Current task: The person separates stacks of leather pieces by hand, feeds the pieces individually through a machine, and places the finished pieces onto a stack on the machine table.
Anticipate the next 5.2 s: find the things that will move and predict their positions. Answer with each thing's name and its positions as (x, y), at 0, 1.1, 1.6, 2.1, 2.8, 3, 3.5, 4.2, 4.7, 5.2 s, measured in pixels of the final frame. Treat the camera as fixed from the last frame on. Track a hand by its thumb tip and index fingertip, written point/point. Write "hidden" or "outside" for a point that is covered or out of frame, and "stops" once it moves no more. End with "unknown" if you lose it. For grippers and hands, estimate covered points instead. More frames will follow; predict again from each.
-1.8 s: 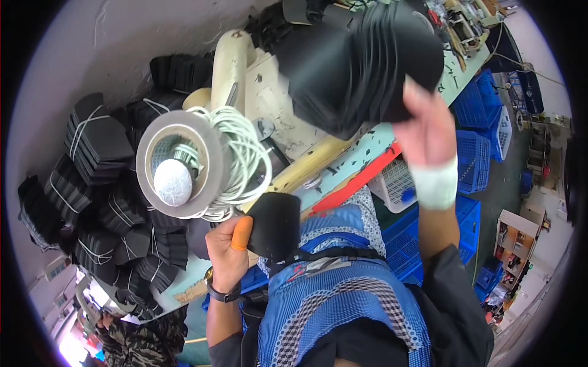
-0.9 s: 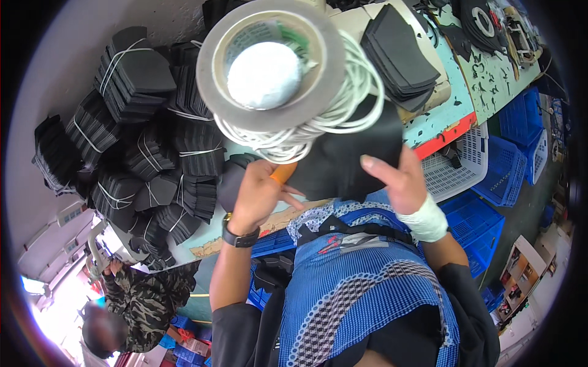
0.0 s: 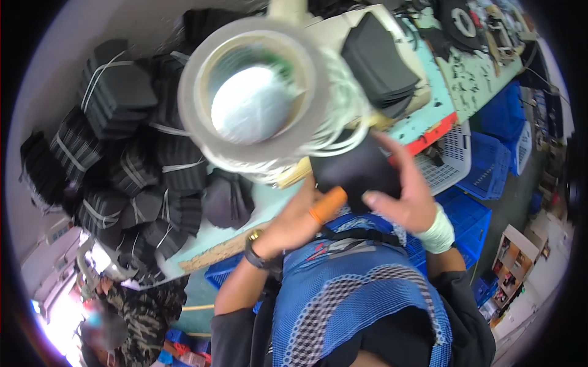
thick stack of black leather pieces: (354, 172) (355, 232) (337, 218) (316, 224) (319, 216) (320, 213) (322, 207) (294, 200) hidden hidden
left hand: (336, 185)/(325, 171) (354, 263)/(341, 207) (329, 229)/(329, 207) (301, 219)/(303, 211) (273, 173)/(263, 171) (288, 191)/(279, 190) (270, 206)/(276, 198) (277, 184)/(269, 186) (244, 179)/(241, 171) (262, 183)/(259, 175)
right hand: (371, 192)/(374, 137) (360, 207)/(346, 196) (370, 190)/(355, 180) (329, 236)/(322, 202) (336, 133)/(328, 116) (342, 124)/(334, 109) (352, 231)/(324, 189) (345, 226)/(344, 206) (333, 139)/(317, 103) (343, 147)/(336, 139)

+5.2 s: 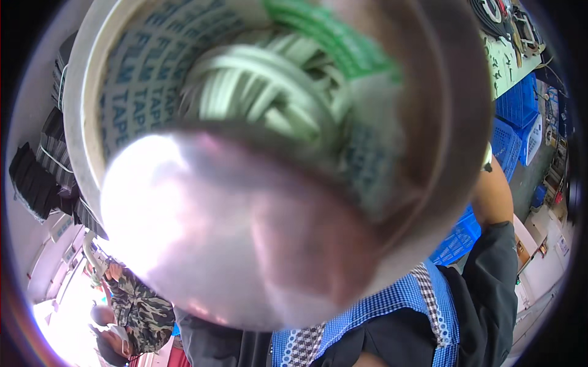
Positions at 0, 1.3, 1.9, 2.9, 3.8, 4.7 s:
thick stack of black leather pieces: hidden hidden hidden (285, 211) (361, 238) (374, 234)
left hand: (267, 166)/(264, 157) (250, 155)/(249, 148) (277, 207)/(274, 205) (301, 239)/(289, 207) (350, 277)/(350, 223) (375, 254)/(384, 214)
right hand: (365, 133)/(357, 122) (401, 146)/(394, 130) (418, 76)/(423, 62) (317, 213)/(320, 179) (391, 229)/(375, 215) (388, 250)/(378, 204)

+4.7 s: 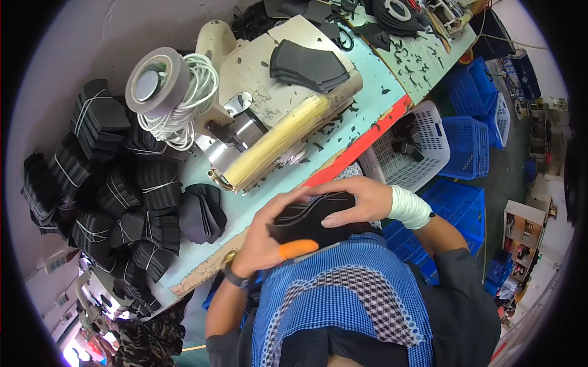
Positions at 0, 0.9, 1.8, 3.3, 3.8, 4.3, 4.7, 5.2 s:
thick stack of black leather pieces: (312, 220) (310, 223) (236, 203) hidden hidden (288, 218) (240, 201) (243, 203)
left hand: (318, 237)/(314, 199) (303, 247)/(294, 210) (223, 180)/(224, 176) (215, 184)/(212, 186) (240, 187)/(229, 195) (259, 210)/(268, 204) (226, 178)/(223, 179) (196, 182)/(207, 166)
right hand: (329, 231)/(314, 199) (328, 184)/(312, 183) (292, 148)/(288, 136) (280, 134)/(272, 129) (287, 120)/(275, 111) (292, 228)/(286, 206) (288, 153)/(282, 128) (297, 135)/(293, 129)

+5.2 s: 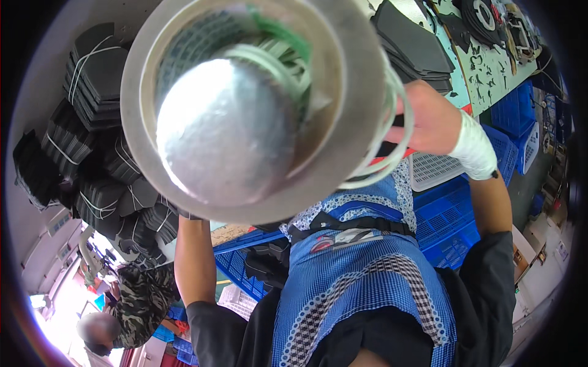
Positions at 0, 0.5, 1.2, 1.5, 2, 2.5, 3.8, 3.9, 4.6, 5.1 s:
thick stack of black leather pieces: (288, 192) (288, 190) (305, 238) (307, 201) (303, 209) (298, 216) (278, 181) (281, 177) hidden hidden
stack of dark grey leather pieces: (413, 46) (413, 46) (392, 42) (398, 36) (413, 41) stops
thin stack of black leather pieces: (349, 173) (349, 173) (349, 173) (349, 173) (349, 173) (349, 173) (349, 173) (349, 173) (349, 173) (332, 175)
left hand: (235, 162)/(248, 137) (258, 158)/(262, 146) (292, 226)/(299, 210) (282, 200)/(277, 194) (249, 156)/(243, 124) (260, 167)/(262, 169) (240, 161)/(234, 158) (240, 159)/(232, 151) (256, 160)/(253, 164) (303, 187)/(305, 182)
right hand: (376, 138)/(371, 126) (367, 151)/(362, 140) (388, 66)/(400, 27) (385, 73)/(401, 43) (347, 136)/(332, 108) (344, 135)/(336, 126) (390, 117)/(396, 110) (373, 135)/(376, 124) (344, 125)/(334, 101) (359, 178)/(373, 168)

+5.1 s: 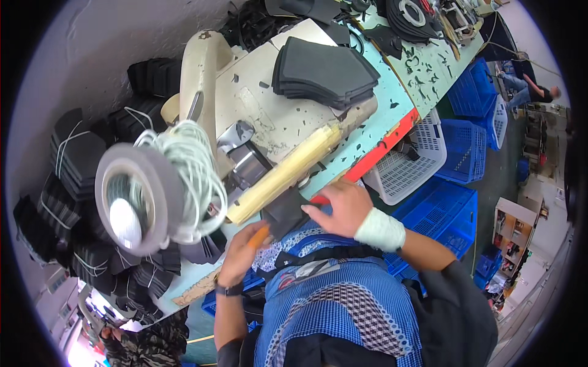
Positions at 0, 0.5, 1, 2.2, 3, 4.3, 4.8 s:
thin stack of black leather pieces: (286, 213) (274, 229) (301, 233) (239, 235) (243, 225) (255, 185) hidden
round silver machine knob: (125, 223) (125, 223) (125, 223) (195, 106) (148, 210) stops
left hand: (264, 229)/(267, 223) (257, 217)/(270, 211) (298, 264)/(294, 246) (231, 220)/(235, 214) (205, 201)/(211, 205) (210, 199)/(205, 206) (294, 238)/(292, 239)
right hand: (308, 210)/(321, 198) (279, 252)/(273, 223) (298, 246)/(306, 204) (167, 194)/(168, 166) (307, 106)/(307, 100) (275, 174)/(268, 155) (301, 95)/(284, 54)

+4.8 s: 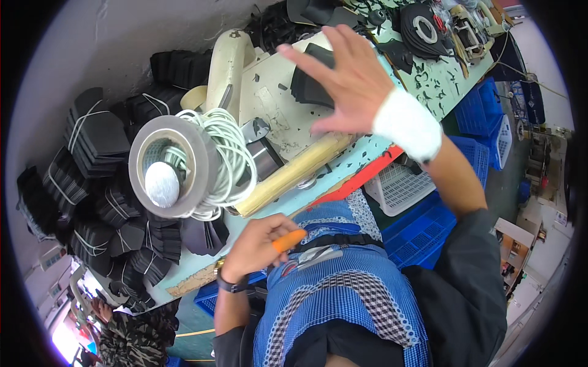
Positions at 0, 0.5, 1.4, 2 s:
stack of dark grey leather pieces: (326, 79) (318, 85) (390, 94) (387, 94)
left hand: (298, 234)/(295, 236) (290, 89)/(312, 92) (358, 165)/(346, 152) (224, 260)/(222, 259)
right hand: (317, 99)/(305, 60) (322, 69)/(333, 49) (394, 91)/(396, 89) (345, 195)/(337, 187)

